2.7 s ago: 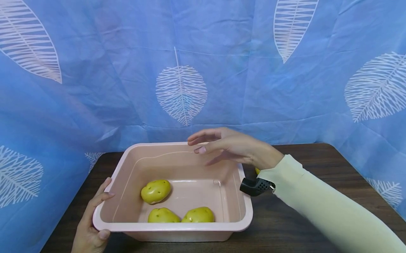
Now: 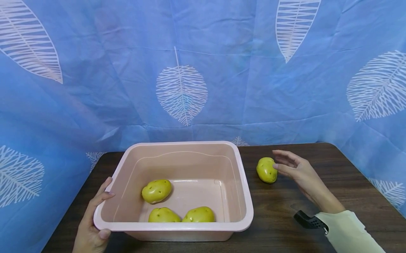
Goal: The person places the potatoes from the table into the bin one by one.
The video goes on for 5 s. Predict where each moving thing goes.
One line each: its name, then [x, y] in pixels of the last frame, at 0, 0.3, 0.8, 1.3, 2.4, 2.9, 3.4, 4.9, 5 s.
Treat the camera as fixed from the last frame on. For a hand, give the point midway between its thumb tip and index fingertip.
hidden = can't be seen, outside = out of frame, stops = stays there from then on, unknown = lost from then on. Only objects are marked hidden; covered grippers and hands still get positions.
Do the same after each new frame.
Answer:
yellow potato: [267, 170] [267, 170] [265, 169] [262, 166] [263, 166] [265, 165] [263, 163] [236, 158] [234, 159]
right hand: [277, 157] [273, 159] [265, 162] [260, 165] [263, 163] [264, 160] [263, 155] [243, 152] [240, 152]

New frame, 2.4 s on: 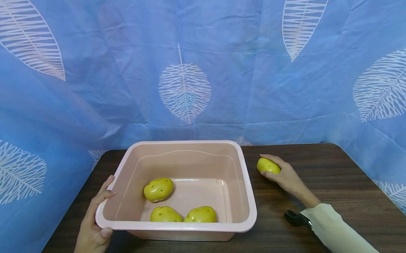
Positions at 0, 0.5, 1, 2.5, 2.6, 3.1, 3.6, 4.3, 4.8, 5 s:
yellow potato: [269, 167] [271, 167] [271, 165] [254, 161] [252, 161] [227, 156] [198, 150] [185, 150] [180, 154] [180, 155]
right hand: [266, 163] [268, 160] [267, 155] [247, 153] [244, 152] [218, 150] [188, 144] [177, 145] [171, 150] [171, 152]

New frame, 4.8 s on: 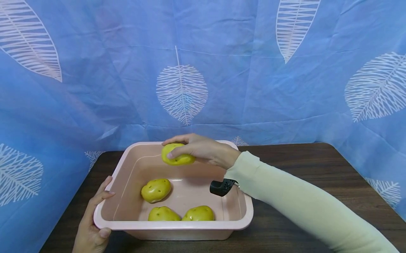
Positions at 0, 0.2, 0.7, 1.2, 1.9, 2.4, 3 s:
yellow potato: [178, 154] [178, 155] [177, 161] [180, 167] [181, 169] [182, 203] [182, 203]
right hand: [169, 150] [169, 152] [169, 159] [172, 166] [173, 168] [174, 165] [175, 166]

